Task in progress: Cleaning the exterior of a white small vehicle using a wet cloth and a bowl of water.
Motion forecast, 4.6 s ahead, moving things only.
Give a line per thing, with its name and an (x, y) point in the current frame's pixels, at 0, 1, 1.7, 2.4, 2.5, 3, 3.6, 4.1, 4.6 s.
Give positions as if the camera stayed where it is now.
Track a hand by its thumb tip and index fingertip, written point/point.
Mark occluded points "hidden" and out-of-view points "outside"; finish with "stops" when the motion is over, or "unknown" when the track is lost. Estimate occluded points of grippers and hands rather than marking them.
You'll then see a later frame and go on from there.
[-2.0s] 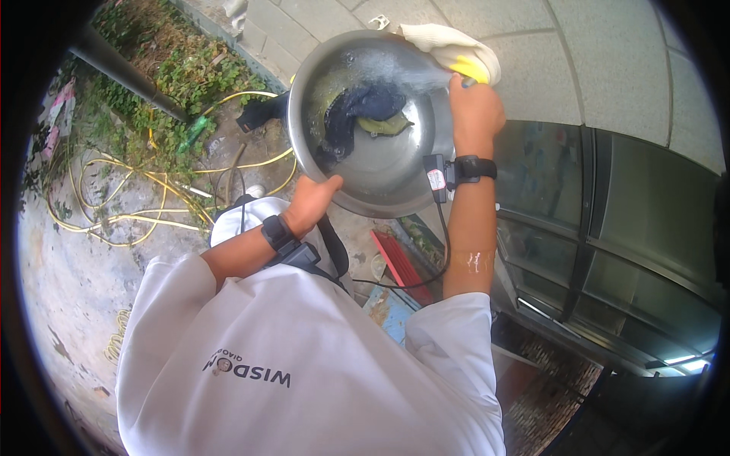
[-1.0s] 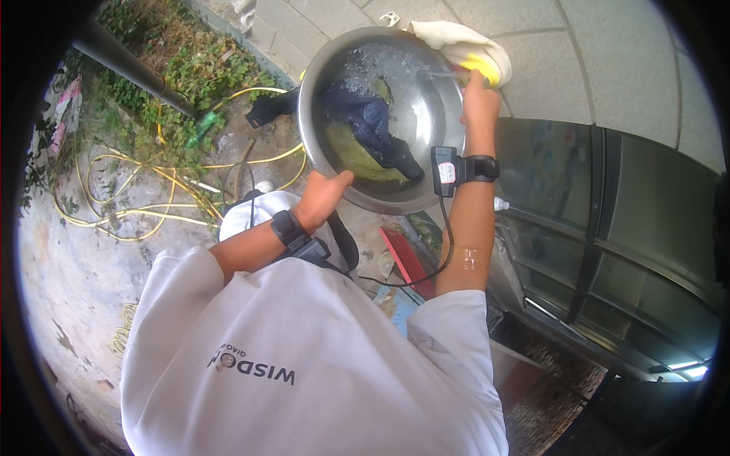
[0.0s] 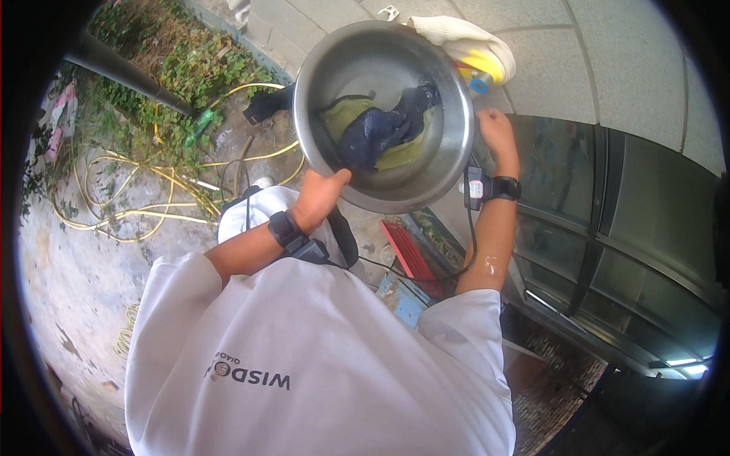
stainless steel basin: (383, 116) (386, 115) (382, 106) (372, 132) (369, 130) (337, 180) (261, 264) (201, 297) (142, 313)
left hand: (346, 174)/(348, 176) (347, 167)/(351, 168) (330, 150)/(334, 165) (319, 184)/(324, 189) (317, 184)/(322, 189) (289, 235)/(296, 235) (213, 312)/(222, 306) (170, 342)/(180, 337) (141, 356)/(147, 346)
right hand: (479, 110)/(480, 114) (462, 71)/(462, 66) (456, 64)/(453, 61) (440, 72)/(436, 71) (438, 72)/(434, 74) (415, 111)/(409, 116) (350, 197)/(355, 191) (250, 223)/(263, 212) (131, 239)/(147, 236)

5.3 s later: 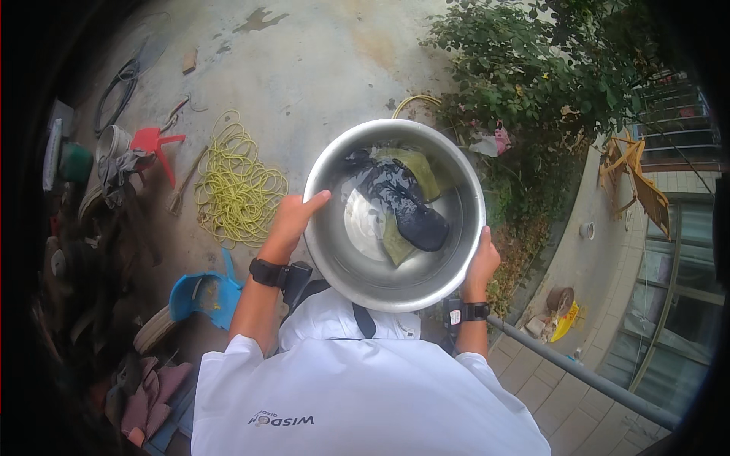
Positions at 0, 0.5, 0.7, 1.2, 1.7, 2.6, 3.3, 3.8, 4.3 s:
stainless steel basin: (395, 214) (341, 48) (325, 22) outside outside outside outside outside outside
left hand: (327, 195)/(329, 202) (279, 48)/(286, 57) (270, 25)/(275, 31) outside/(252, 4) outside outside outside outside outside
right hand: (486, 230)/(472, 239) (426, 33)/(423, 50) (403, 3)/(403, 17) outside outside outside outside outside outside

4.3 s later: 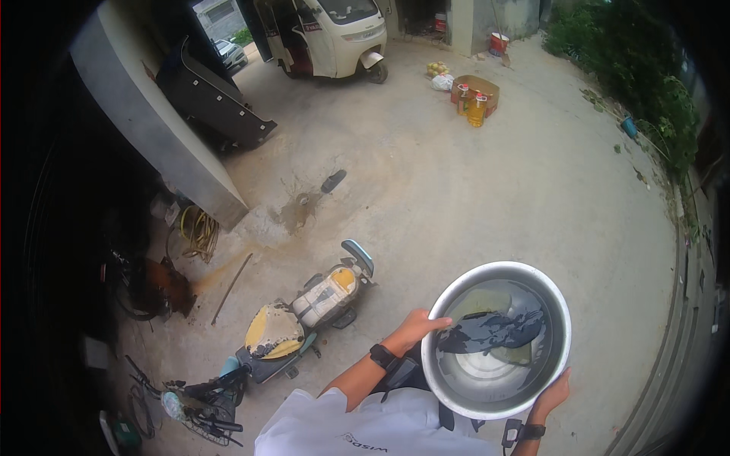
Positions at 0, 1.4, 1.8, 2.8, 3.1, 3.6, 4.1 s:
stainless steel basin: (496, 340) (354, 75) (320, 68) (273, 60) (263, 58) (250, 55) (246, 52)
left hand: (451, 320)/(448, 324) (325, 74)/(328, 79) (297, 70)/(299, 73) (256, 63)/(258, 65) (248, 61)/(249, 63) (237, 58)/(238, 60) (234, 55)/(235, 57)
right hand: (569, 369)/(556, 370) (383, 52)/(389, 60) (344, 47)/(347, 54) (291, 44)/(293, 49) (279, 42)/(280, 47) (264, 42)/(265, 45) (258, 41)/(259, 43)

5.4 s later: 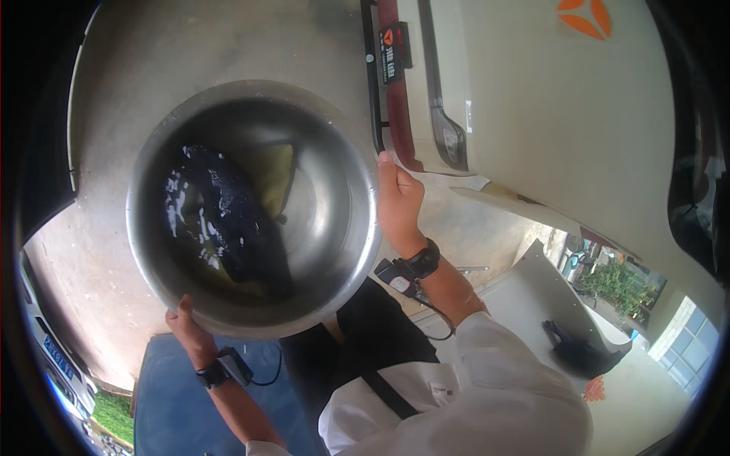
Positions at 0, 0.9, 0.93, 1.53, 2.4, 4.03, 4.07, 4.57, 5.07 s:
stainless steel basin: (254, 209) (246, 132) (246, 130) (247, 122) stops
green and dark gray cloth: (234, 217) (234, 217) (234, 217) (234, 217) (239, 133) (236, 145) (234, 143) (229, 134) (235, 135)
left hand: (186, 293)/(192, 285) (208, 162)/(211, 162) (210, 161)/(213, 160) (212, 159)/(219, 162) (164, 190)/(171, 183) (216, 139)/(223, 134) (217, 138)/(224, 133) (210, 127)/(225, 117) (207, 126)/(223, 117)
right hand: (388, 157)/(390, 190) (304, 95)/(307, 112) (302, 96)/(306, 111) (306, 97)/(310, 107) (245, 135)/(249, 133) (232, 124)/(236, 128) (229, 123)/(233, 128) (237, 109)/(234, 112) (249, 120)/(241, 123)

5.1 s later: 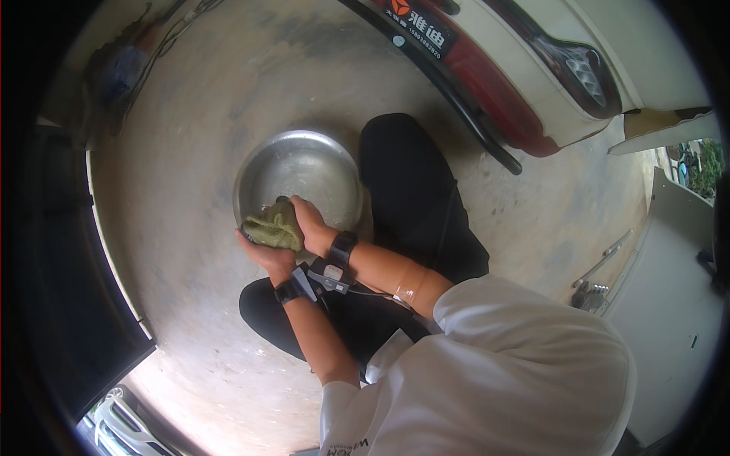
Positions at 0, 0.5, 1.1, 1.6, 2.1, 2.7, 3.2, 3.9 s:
green and dark gray cloth: (273, 226) (289, 222) (303, 217) (298, 218) (294, 219) (289, 216) (304, 226) hidden
left hand: (242, 230)/(257, 209) (261, 215)/(259, 202) (300, 212)/(290, 201) (312, 212)/(298, 210) (302, 209)/(294, 219) (296, 211)/(284, 208) (324, 238)/(312, 213) (316, 228)/(310, 227)
right hand: (292, 197)/(286, 204) (300, 195)/(284, 203) (312, 194)/(297, 198) (298, 238)/(299, 200) (300, 206)/(292, 215) (300, 206)/(301, 219) (299, 208)/(288, 214) (296, 244)/(292, 241)

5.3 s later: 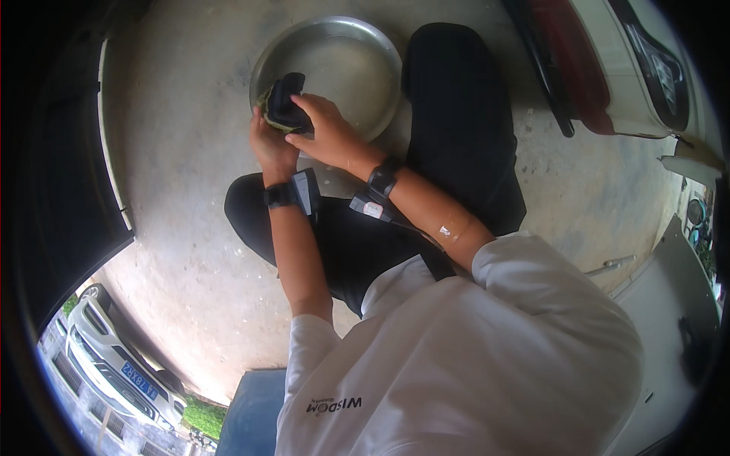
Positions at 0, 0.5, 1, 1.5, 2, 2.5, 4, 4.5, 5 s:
green and dark gray cloth: (285, 105) (294, 105) (287, 64) (302, 46) (315, 65) (310, 46) (319, 51) (307, 55) (292, 74)
left hand: (249, 111)/(278, 92) (267, 108)/(287, 83) (269, 100)/(285, 78) (280, 106)/(282, 84) (288, 100)/(293, 98) (267, 92)/(269, 108) (272, 99)/(264, 102) (297, 82)/(283, 98) (303, 98)/(295, 79)
right hand: (293, 133)/(297, 99) (280, 93)/(290, 100) (221, 3)/(226, 12) outside outside outside outside (330, 6)/(320, 7) (296, 79)/(290, 58)

